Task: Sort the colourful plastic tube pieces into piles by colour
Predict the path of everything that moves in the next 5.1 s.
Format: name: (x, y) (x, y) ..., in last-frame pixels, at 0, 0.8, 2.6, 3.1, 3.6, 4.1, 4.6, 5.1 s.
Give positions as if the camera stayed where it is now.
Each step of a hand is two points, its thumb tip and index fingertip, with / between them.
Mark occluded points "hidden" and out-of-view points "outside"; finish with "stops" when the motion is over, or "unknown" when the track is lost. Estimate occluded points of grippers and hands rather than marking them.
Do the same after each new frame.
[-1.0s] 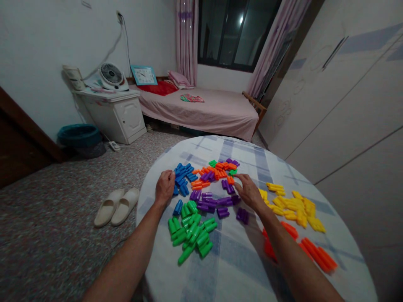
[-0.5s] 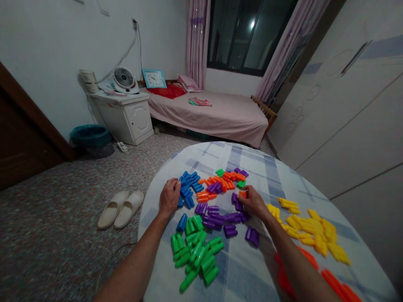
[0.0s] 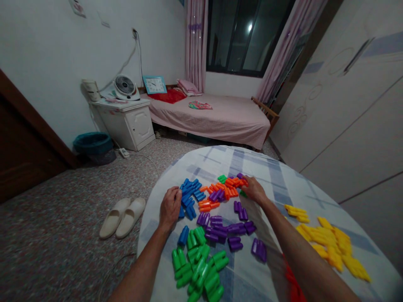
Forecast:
small orange tube piece: (254, 200) (269, 195) hidden hidden hidden hidden hidden hidden
left hand: (180, 190)/(183, 190) (180, 190)/(183, 190) (179, 189)/(181, 188) (179, 190)/(181, 189) (179, 190)/(182, 190) (184, 196)/(184, 189) (215, 205)/(213, 196) (212, 208)/(213, 199)
right hand: (244, 185)/(243, 177) (266, 199)/(266, 191) unknown

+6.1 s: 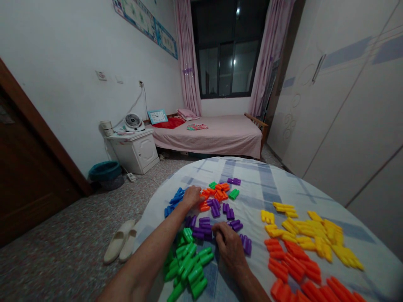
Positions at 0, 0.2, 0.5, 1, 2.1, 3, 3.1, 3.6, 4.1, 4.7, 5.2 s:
blue tube piece: (172, 235) (172, 235) (172, 235) hidden (200, 209) (212, 230) (210, 227) (191, 195) hidden hidden hidden
orange tube piece: (204, 206) (204, 206) (204, 206) (204, 206) hidden (225, 228) (225, 229) (220, 235) (230, 284) hidden hidden
left hand: (202, 198)/(201, 193) (204, 197)/(202, 190) (199, 198)/(200, 191) (202, 196)/(202, 194) (201, 215)/(197, 207) (211, 238)/(220, 226) (207, 234)/(216, 220) (196, 200)/(197, 190) (229, 240)/(233, 227) (169, 265)/(163, 243) (178, 252)/(174, 233)
right hand: (219, 233)/(212, 234) (219, 233)/(212, 233) (219, 233)/(212, 233) (219, 233)/(212, 234) (219, 234)/(212, 234) (223, 231)/(217, 222) (224, 228)/(218, 225) (220, 231)/(216, 228) (234, 235)/(227, 241) (341, 286)/(338, 271) (341, 287)/(339, 274)

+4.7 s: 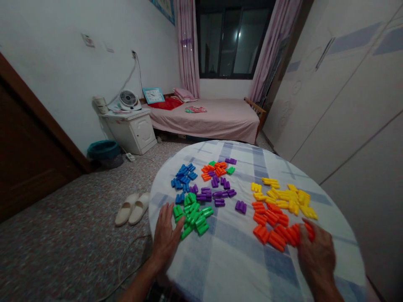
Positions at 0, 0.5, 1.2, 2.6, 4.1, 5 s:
wide purple tube piece: (241, 207) (241, 207) (241, 207) (241, 207) (230, 193) (230, 193)
bunch of purple tube pieces: (213, 195) (213, 195) (213, 195) (213, 195) (222, 183) (224, 182)
bunch of green tube pieces: (193, 216) (196, 215) (196, 215) (210, 228) (208, 219) (208, 219)
left hand: (181, 216)/(174, 203) (187, 208)/(183, 196) (189, 194)/(190, 190) (205, 206)/(208, 199) (209, 187)/(212, 181) (214, 167)/(211, 164)
right hand: (300, 226)/(301, 219) (301, 226)/(301, 221) (306, 228)/(304, 223) (311, 230)/(308, 224) (237, 191)/(235, 187) (237, 192)/(236, 188)

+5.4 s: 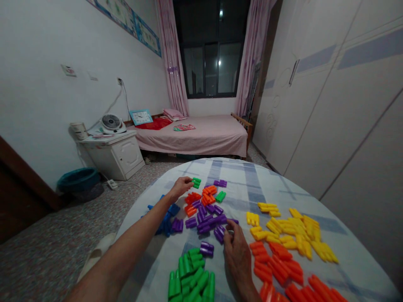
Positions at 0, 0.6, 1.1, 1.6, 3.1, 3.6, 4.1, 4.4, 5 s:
small green tube piece: (196, 182) (195, 258) hidden hidden hidden hidden hidden hidden hidden
green tube piece: (220, 196) (220, 196) (221, 195) (212, 204) hidden hidden hidden hidden hidden
wide purple tube piece: (220, 234) (220, 234) (220, 234) (220, 234) hidden (227, 227) (231, 220) (235, 214) hidden
bunch of purple tube pieces: (208, 219) (208, 219) (208, 219) (208, 219) (230, 202) (230, 190) stops
left hand: (194, 184)/(194, 185) (191, 264)/(195, 259) (221, 199)/(220, 197) (209, 210)/(214, 203) (232, 214)/(231, 203) (222, 224)/(223, 209) (228, 232)/(232, 213) (233, 226)/(238, 221) (242, 223)/(246, 216)

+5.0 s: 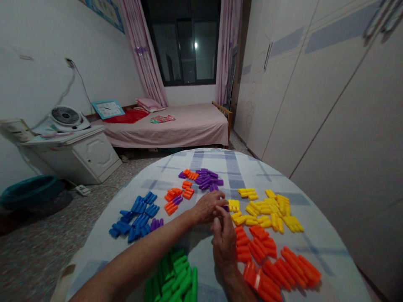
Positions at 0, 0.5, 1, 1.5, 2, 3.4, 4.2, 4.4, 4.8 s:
purple tube piece: (183, 175) (183, 175) (183, 175) (183, 175) (191, 172) stops
left hand: (223, 212)/(227, 204) (210, 184)/(212, 179) (197, 178)/(195, 175) (189, 186)/(192, 181) (189, 178)/(190, 174) (190, 179)/(188, 181) (198, 178)/(198, 168) (199, 196)/(206, 184) (201, 185)/(202, 178)
right hand: (218, 220)/(216, 209) (217, 220)/(216, 209) (214, 222)/(210, 214) (213, 222)/(208, 216) (212, 223)/(207, 217) (211, 223)/(205, 218) (213, 224)/(211, 209) (212, 224)/(210, 210) (212, 223)/(208, 212)

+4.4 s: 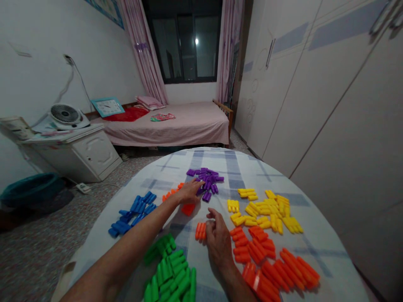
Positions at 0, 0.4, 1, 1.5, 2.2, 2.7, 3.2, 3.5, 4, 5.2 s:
bunch of short orange tube pieces: (179, 199) (177, 198) (184, 211) (192, 216) (198, 223) (197, 220) stops
bunch of long orange tube pieces: (268, 261) (268, 261) (268, 261) (268, 261) (268, 261) (268, 261) (268, 261) (268, 261) (268, 261) (244, 262)
left hand: (198, 195)/(206, 183) (200, 185)/(201, 177) (196, 199)/(199, 195) (187, 204)/(187, 199) (200, 198)/(202, 191) (202, 194)/(199, 197) (209, 193)/(207, 188) (192, 180)/(192, 172) (140, 239)/(146, 231) (140, 236)/(146, 231)
right hand: (211, 224)/(209, 210) (211, 223)/(208, 212) (210, 224)/(205, 214) (211, 224)/(207, 212) (210, 223)/(206, 213) (210, 223)/(206, 213) (211, 223)/(208, 211) (211, 224)/(207, 211) (214, 228)/(207, 213) (260, 240)/(252, 230)

